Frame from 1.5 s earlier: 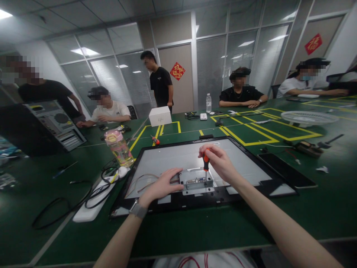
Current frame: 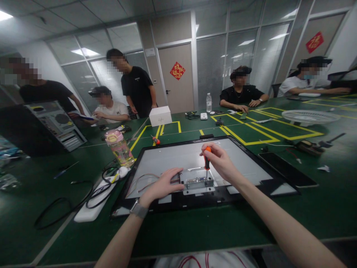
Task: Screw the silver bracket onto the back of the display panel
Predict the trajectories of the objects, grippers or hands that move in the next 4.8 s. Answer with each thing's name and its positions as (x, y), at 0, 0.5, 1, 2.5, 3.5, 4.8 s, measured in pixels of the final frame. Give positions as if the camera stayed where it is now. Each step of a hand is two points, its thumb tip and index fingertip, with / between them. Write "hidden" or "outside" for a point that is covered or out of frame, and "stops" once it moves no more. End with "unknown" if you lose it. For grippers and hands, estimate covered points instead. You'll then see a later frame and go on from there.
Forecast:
orange and black screwdriver: (207, 162) (207, 162) (206, 163) (198, 164) (195, 166) (196, 167)
right hand: (204, 151)/(203, 150) (205, 150)/(202, 148) (201, 155)/(202, 149) (198, 156)/(199, 153) (193, 163)/(192, 148) (200, 157)/(197, 156)

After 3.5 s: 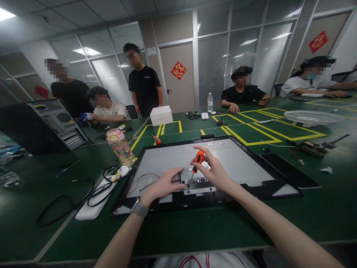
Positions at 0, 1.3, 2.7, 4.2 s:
right hand: (194, 163)/(193, 148) (202, 156)/(198, 155) (201, 155)/(196, 148) (203, 157)/(198, 155)

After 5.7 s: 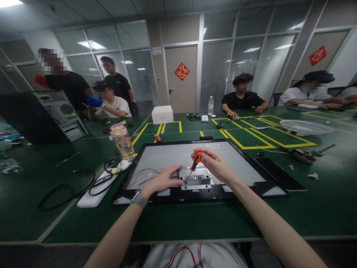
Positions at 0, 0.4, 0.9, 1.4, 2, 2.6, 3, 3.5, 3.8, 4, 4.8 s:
right hand: (202, 154)/(195, 151) (202, 155)/(196, 151) (201, 154)/(194, 150) (198, 156)/(193, 147) (195, 160)/(193, 150) (195, 158)/(193, 149) (199, 156)/(193, 146) (197, 157)/(193, 152) (199, 156)/(194, 151) stops

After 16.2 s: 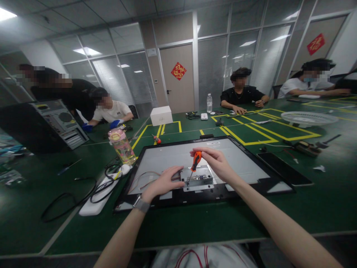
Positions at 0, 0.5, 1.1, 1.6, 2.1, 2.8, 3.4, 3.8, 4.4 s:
right hand: (201, 153)/(194, 150) (200, 154)/(194, 152) (198, 158)/(196, 157) (198, 157)/(196, 153) (199, 158)/(195, 156) (201, 155)/(195, 153) (200, 157)/(192, 151) (198, 158)/(193, 151) (199, 157)/(193, 154)

